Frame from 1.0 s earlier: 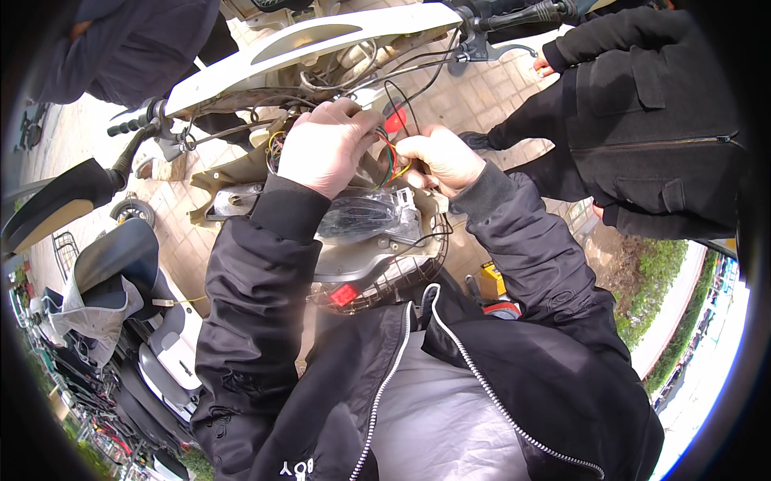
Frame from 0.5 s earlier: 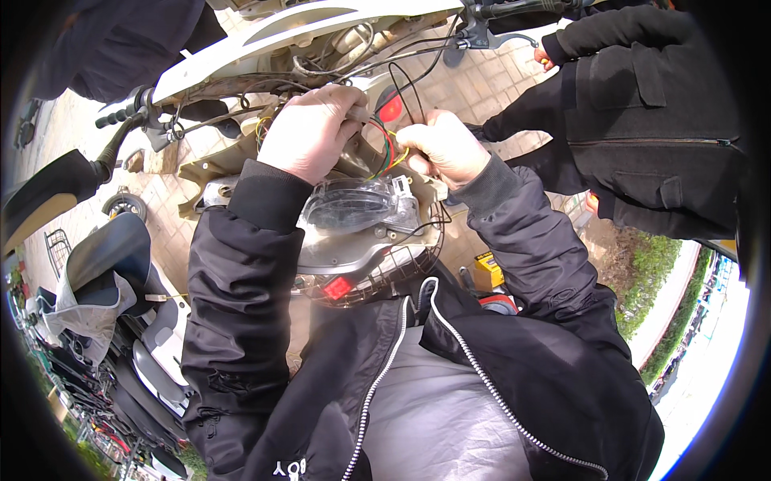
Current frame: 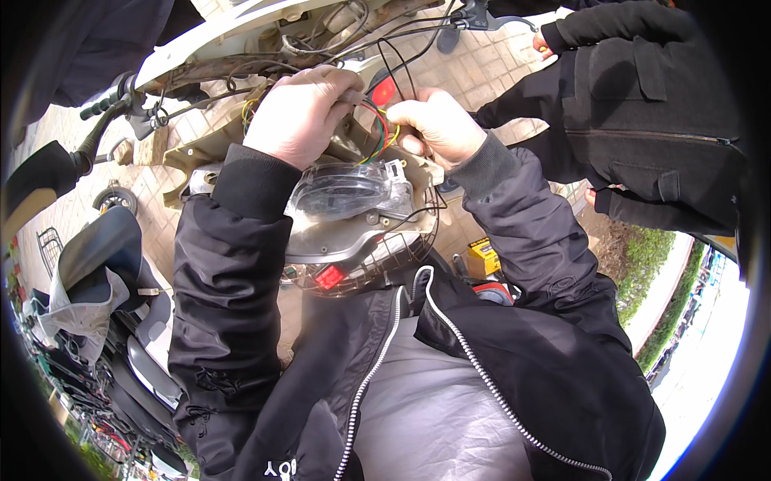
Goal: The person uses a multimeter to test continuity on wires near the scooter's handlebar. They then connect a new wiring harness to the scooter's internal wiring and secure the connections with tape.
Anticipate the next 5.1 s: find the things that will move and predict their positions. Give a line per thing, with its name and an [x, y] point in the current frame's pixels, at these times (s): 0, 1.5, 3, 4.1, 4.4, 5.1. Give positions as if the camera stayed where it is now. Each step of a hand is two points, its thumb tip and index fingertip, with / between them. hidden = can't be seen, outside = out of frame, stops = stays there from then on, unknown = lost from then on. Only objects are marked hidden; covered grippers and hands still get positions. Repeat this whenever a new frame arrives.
red, green and yellow wiring harness with connector: [381, 123] [391, 123] [378, 135] [387, 127] [387, 128] [397, 113]
thin black looped wire: [396, 67] [405, 69] [378, 68] [399, 62] [396, 66] hidden
left hand: [349, 103]/[354, 85] [357, 96]/[361, 79] [351, 107]/[357, 89] [365, 100]/[367, 86] [354, 107]/[363, 93] [368, 91]/[372, 76]
right hand: [388, 113]/[387, 132] [394, 107]/[388, 103] [374, 110]/[377, 105] [381, 100]/[375, 98] [383, 106]/[378, 111] outside

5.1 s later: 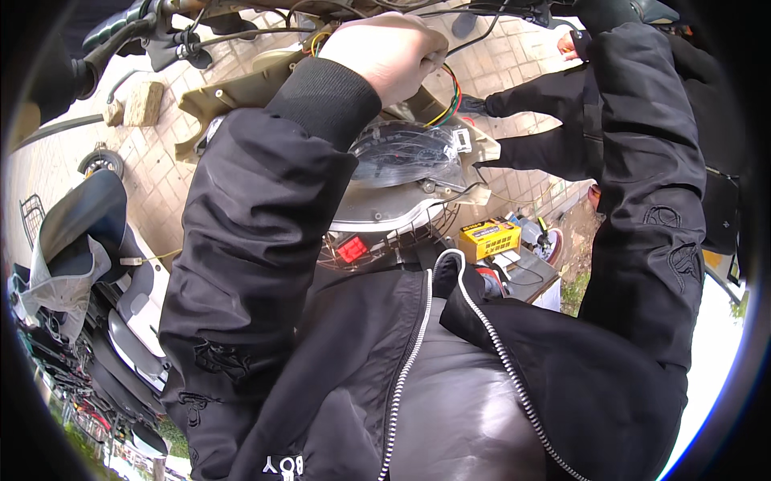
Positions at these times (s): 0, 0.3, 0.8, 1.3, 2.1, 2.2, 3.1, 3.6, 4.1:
red, green and yellow wiring harness with connector: [455, 88] [454, 85] [460, 79] [461, 82] [442, 94] [441, 95] [442, 97] [446, 94] [440, 90]
thin black looped wire: hidden hidden hidden hidden hidden hidden [487, 41] [511, 67] hidden
left hand: [430, 59]/[433, 46] [435, 57]/[434, 53] [427, 52]/[429, 50] [434, 56]/[435, 44] [410, 66]/[421, 52] [410, 67]/[421, 53] [415, 70]/[427, 54] [407, 69]/[422, 51] [415, 75]/[425, 63]
right hand: outside outside outside outside outside outside [448, 71]/[434, 91] [463, 85]/[457, 98] [455, 80]/[444, 90]

